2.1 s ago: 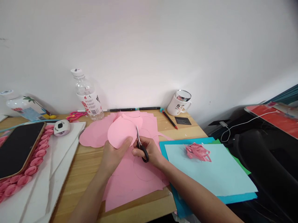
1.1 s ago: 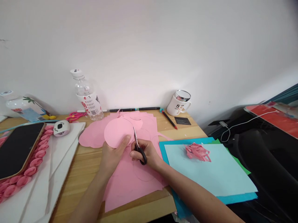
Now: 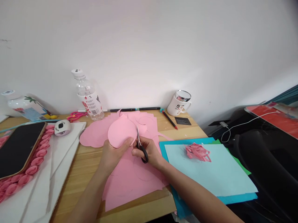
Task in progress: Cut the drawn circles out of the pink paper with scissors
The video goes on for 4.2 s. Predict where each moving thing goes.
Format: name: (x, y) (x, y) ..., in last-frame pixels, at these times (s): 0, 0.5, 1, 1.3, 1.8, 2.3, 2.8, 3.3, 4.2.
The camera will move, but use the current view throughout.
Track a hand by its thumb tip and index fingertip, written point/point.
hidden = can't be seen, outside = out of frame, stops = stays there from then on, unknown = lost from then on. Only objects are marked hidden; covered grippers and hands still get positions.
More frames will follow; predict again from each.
pink paper offcut: (142, 128) (141, 129) (140, 131) (142, 132) (142, 133) (142, 134) (141, 134) (140, 135) hidden
left hand: (132, 138)/(128, 137) (130, 137)/(127, 140) (127, 134)/(127, 138) (133, 138)/(129, 134) (133, 139)/(129, 136) (132, 138)/(129, 138) stops
right hand: (130, 153)/(136, 149) (130, 151)/(137, 151) (128, 154)/(136, 153) (128, 154)/(136, 150) (128, 153)/(139, 148) (129, 152)/(135, 147) (130, 151)/(134, 146) (128, 155)/(134, 148) (129, 152)/(133, 134)

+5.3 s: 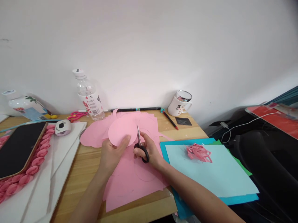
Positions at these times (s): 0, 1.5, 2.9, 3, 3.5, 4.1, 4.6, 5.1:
left hand: (130, 137)/(128, 140) (131, 137)/(127, 140) (129, 136)/(127, 142) (129, 137)/(126, 144) (129, 139)/(123, 148) (129, 139)/(121, 148) (129, 138)/(124, 146) (129, 138)/(122, 147)

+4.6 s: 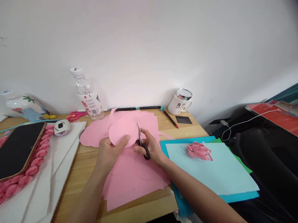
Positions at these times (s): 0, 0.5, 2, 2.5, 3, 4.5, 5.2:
black-handled scissors: (141, 142) (141, 142) (150, 135) (159, 130) (163, 128) (161, 130) (160, 130)
pink paper circle: (123, 133) (123, 132) (120, 126) (101, 128) stops
pink paper offcut: hidden hidden (130, 143) (128, 138) (120, 134) (120, 144) (122, 149)
left hand: (129, 137)/(124, 145) (129, 137)/(122, 146) (123, 131)/(122, 144) (127, 136)/(123, 137) (117, 132)/(116, 131) (119, 133)/(120, 138) (114, 142)/(115, 132)
right hand: (133, 150)/(136, 131) (131, 152)/(135, 132) (141, 135)/(142, 132) (153, 127)/(154, 126) (156, 125)/(159, 124) (154, 125)/(155, 126) (152, 127)/(154, 125)

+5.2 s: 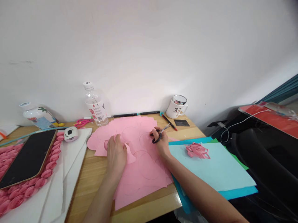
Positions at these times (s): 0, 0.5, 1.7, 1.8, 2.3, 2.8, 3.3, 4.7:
black-handled scissors: (161, 133) (161, 133) (150, 146) (145, 144) (143, 146) (144, 145) (146, 144) (146, 144)
pink paper sheet with drawn circles: (138, 132) (138, 133) (117, 126) (118, 127) (126, 130) (127, 129) (132, 129) (133, 129)
left hand: (120, 145)/(120, 136) (127, 139)/(127, 136) (119, 130)/(117, 127) (120, 130)/(119, 128) (135, 137)/(128, 133) (136, 138)/(128, 130) (139, 140)/(132, 131) (139, 141)/(135, 135)
right hand: (153, 130)/(155, 128) (153, 129)/(155, 128) (140, 146)/(141, 137) (137, 150)/(136, 145) (137, 157)/(141, 150) (139, 156)/(145, 151) (139, 154)/(146, 149) (139, 152)/(145, 149)

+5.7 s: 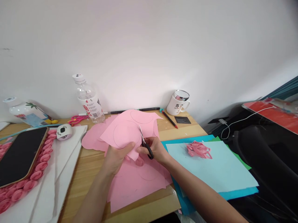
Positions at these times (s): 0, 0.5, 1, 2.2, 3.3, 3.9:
right hand: (135, 152)/(143, 150) (135, 152)/(142, 150) (135, 152)/(142, 151) (136, 151)/(135, 141) (135, 150)/(137, 141) (135, 150)/(142, 149)

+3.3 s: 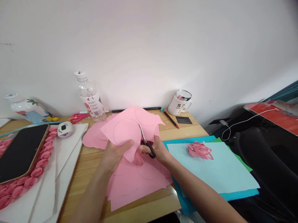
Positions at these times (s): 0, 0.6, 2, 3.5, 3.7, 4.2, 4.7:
black-handled scissors: (145, 142) (145, 142) (146, 142) (146, 140) (147, 138) (149, 137) (140, 148)
pink paper sheet with drawn circles: (133, 125) (133, 124) (137, 126) (141, 125) (144, 123) (153, 121) (127, 124)
left hand: (135, 139)/(131, 129) (134, 139)/(131, 131) (134, 140)/(132, 134) (133, 138)/(128, 133) (128, 135)/(116, 125) (142, 139)/(142, 141) (120, 129)/(117, 127)
right hand: (136, 149)/(138, 139) (136, 149)/(143, 148) (138, 148)/(144, 146) (139, 145)/(143, 146) (139, 141)/(145, 144) (140, 140)/(144, 142) (135, 157)/(140, 155)

